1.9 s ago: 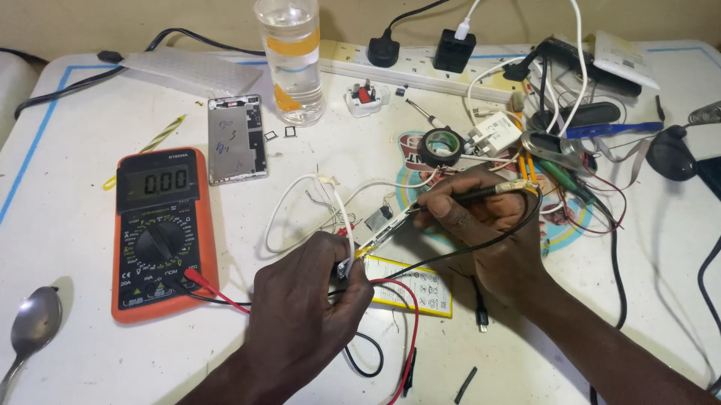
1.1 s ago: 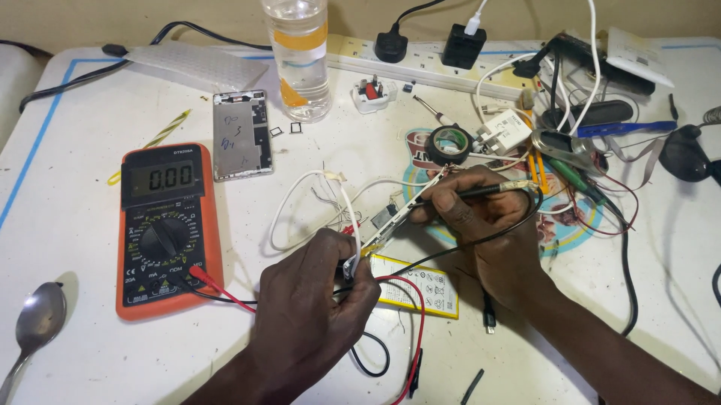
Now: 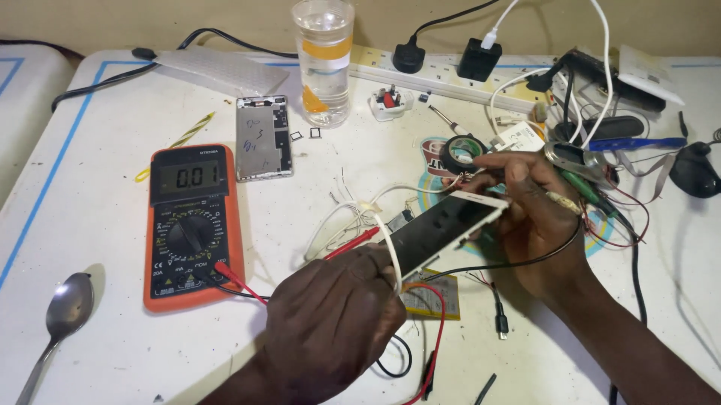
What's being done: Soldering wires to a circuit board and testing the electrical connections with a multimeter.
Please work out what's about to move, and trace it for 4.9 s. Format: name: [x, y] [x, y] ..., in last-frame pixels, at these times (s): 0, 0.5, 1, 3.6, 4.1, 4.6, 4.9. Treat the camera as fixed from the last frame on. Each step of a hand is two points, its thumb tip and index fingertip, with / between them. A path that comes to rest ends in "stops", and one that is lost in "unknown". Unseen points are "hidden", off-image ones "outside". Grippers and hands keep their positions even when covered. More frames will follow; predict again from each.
opened white smartphone: [434, 234] [447, 246] [455, 247] [398, 238] [402, 235] [411, 232] [411, 232]
black multimeter probe: [541, 191] [543, 194] [547, 197] [479, 214] stops
red multimeter probe: [353, 243] [348, 249] [347, 248] [349, 223] stops
white charging cable: [363, 207] [390, 235] [397, 236] [326, 168] stops
left hand: [395, 283]/[379, 295] [420, 308]/[404, 313] [419, 297]/[404, 308] [351, 252]/[349, 255] [354, 249]/[351, 246] [344, 255]/[352, 253] [353, 243]/[370, 227]
right hand: [515, 169]/[483, 165] [504, 180]/[484, 168] [504, 181]/[492, 170] unknown

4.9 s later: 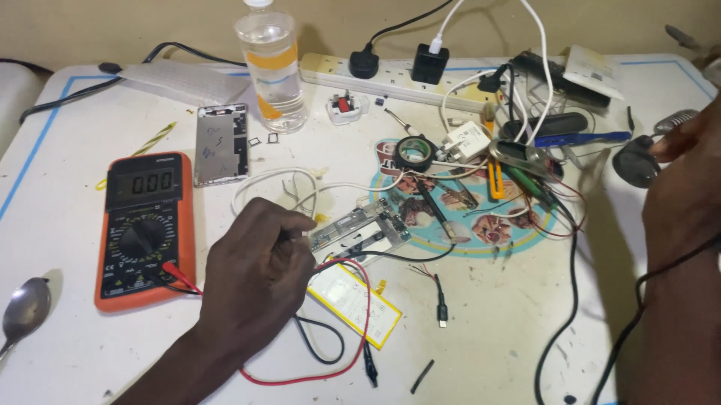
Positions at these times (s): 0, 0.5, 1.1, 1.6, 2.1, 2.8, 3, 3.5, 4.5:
yellow-edged phone battery: [354, 304] [354, 304] [354, 304] [354, 304] [354, 304] [381, 277] [374, 254] stops
soldering iron with clear handle: [701, 54] [718, 92] outside [580, 110] [457, 186] [480, 165] [481, 164] [453, 182] [464, 165]
left hand: [301, 246]/[315, 230] [465, 157]/[457, 135] [427, 167]/[427, 139] [311, 244]/[321, 239] [307, 297]/[308, 275] [345, 287]/[345, 273] [330, 250]/[342, 254] [303, 241]/[328, 238] [326, 265]/[313, 259]
right hand: [704, 115]/[697, 116] [717, 69]/[700, 76] outside/[719, 76] [655, 82]/[591, 101] [457, 175]/[464, 180] [498, 148]/[505, 159] [500, 145]/[507, 155] [482, 162]/[455, 169] [466, 160]/[444, 158]

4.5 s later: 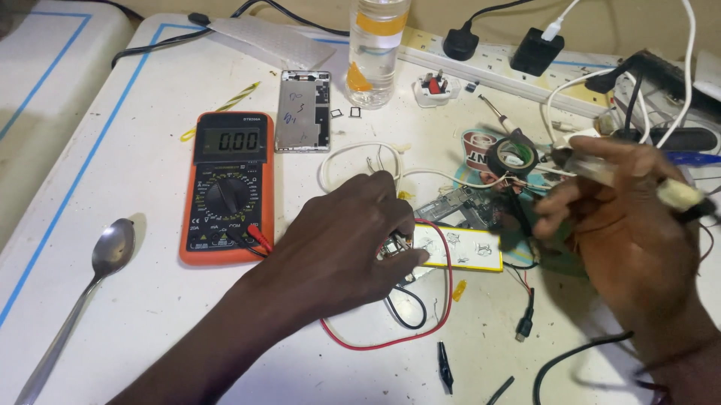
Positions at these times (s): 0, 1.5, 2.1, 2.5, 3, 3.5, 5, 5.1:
yellow-edged phone battery: [456, 247] [478, 225] [481, 228] [475, 229] [475, 231] [460, 242] [448, 253] [449, 253]
soldering iron with clear handle: [603, 172] [557, 184] [571, 183] [567, 189] [553, 184] [601, 162] [538, 229] [539, 229]
left hand: [416, 254]/[400, 246] [421, 231]/[422, 206] [428, 224]/[427, 213] [421, 226]/[419, 231] [419, 225]/[417, 238] [397, 222]/[417, 231] [392, 223]/[414, 217] [391, 223]/[414, 217]
right hand: [614, 167]/[572, 161] [491, 240]/[523, 209] [500, 246]/[535, 214] [492, 237]/[521, 216] [493, 239]/[519, 203] [689, 177]/[604, 123] [527, 244]/[530, 219] [526, 242]/[530, 220]

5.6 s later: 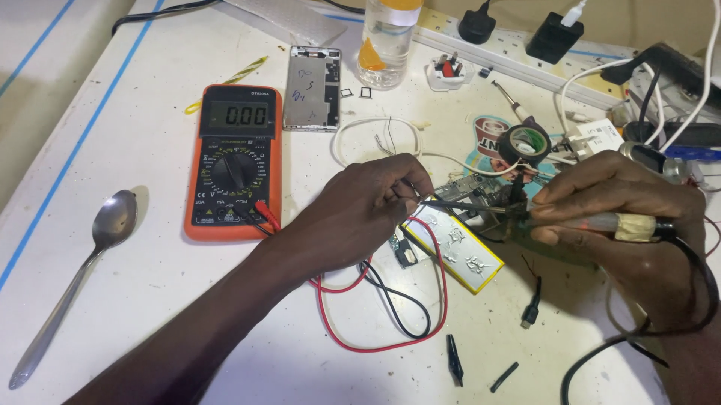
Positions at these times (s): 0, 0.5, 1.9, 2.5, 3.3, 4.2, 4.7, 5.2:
yellow-edged phone battery: [453, 245] [451, 248] [440, 254] [442, 250] stops
soldering iron with clear handle: [552, 218] [549, 216] [544, 212] [546, 209] [533, 210] [526, 206] stops
left hand: [402, 205]/[425, 205] [397, 206]/[421, 206] [404, 196]/[425, 205] [405, 194]/[428, 201] [404, 191]/[425, 177] [400, 196]/[420, 176] [408, 184]/[422, 181] [388, 207]/[421, 180]
right hand: [534, 233]/[538, 215] [528, 232]/[533, 211] [531, 232]/[541, 206] [533, 227]/[545, 200] [522, 230]/[531, 202] [520, 225]/[525, 208] [520, 224]/[524, 194] [521, 223]/[525, 196]

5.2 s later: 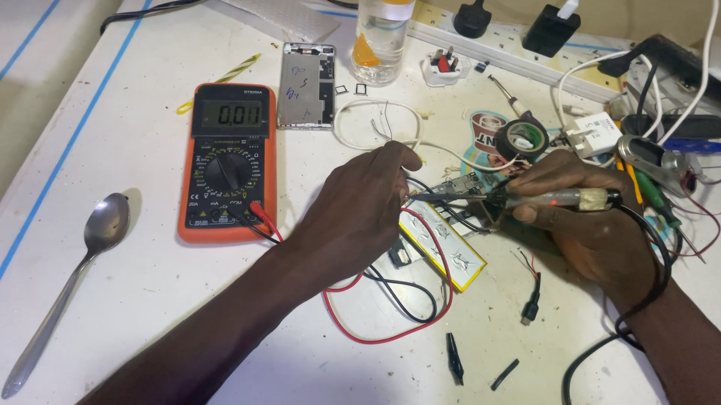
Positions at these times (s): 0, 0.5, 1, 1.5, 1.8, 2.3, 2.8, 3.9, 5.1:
yellow-edged phone battery: [442, 244] [446, 238] [443, 243] [443, 244] [444, 243] [443, 246] [443, 247] [443, 243] [485, 257]
soldering iron with clear handle: [518, 200] [519, 199] [518, 199] [519, 196] [519, 198] [518, 199] [519, 200] [547, 179] [544, 191]
left hand: [383, 203]/[415, 175] [396, 189]/[414, 180] [393, 191]/[416, 176] [392, 193]/[415, 180] [390, 194]/[405, 199] [390, 198]/[407, 202] [393, 196]/[407, 200] [395, 182]/[410, 182] [482, 218]/[471, 162]
right hand: [517, 218]/[521, 189] [518, 217]/[517, 187] [514, 213]/[516, 186] [520, 208]/[520, 185] [522, 210]/[521, 185] [520, 212]/[519, 184] [517, 212]/[519, 188] [552, 187]/[550, 166] [507, 225]/[538, 194]

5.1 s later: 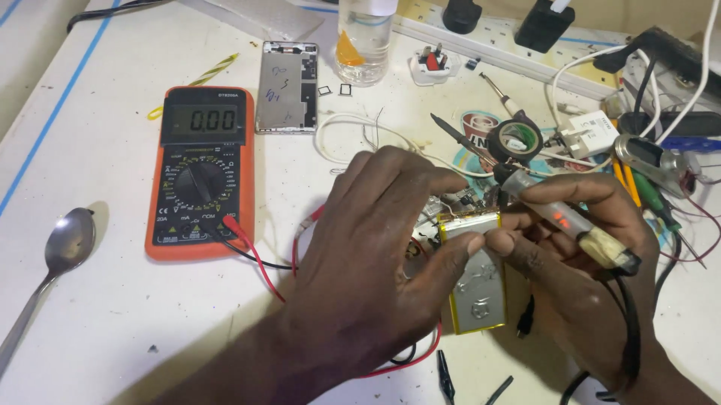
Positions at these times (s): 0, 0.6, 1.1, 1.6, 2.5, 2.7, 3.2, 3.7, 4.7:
yellow-edged phone battery: [475, 276] [445, 286] [451, 291] [458, 289] [452, 284] [439, 275] [427, 262] stops
soldering iron with clear handle: [539, 200] [539, 197] [512, 199] [532, 197] [517, 195] [604, 151] [616, 222] [594, 230] [580, 229]
left hand: [470, 237]/[457, 175] [456, 229]/[427, 171] [476, 256]/[445, 190] [469, 255]/[444, 191] [456, 232]/[456, 239] [449, 213]/[448, 222] [428, 202]/[428, 218] [419, 195]/[418, 216] [415, 193]/[419, 214]
right hand: [500, 237]/[533, 203] [496, 241]/[522, 203] [496, 239]/[490, 201] [506, 236]/[522, 202] [505, 219]/[507, 188] [636, 175]/[612, 136] [638, 231]/[614, 234] [612, 255]/[606, 215] [598, 253]/[576, 228]

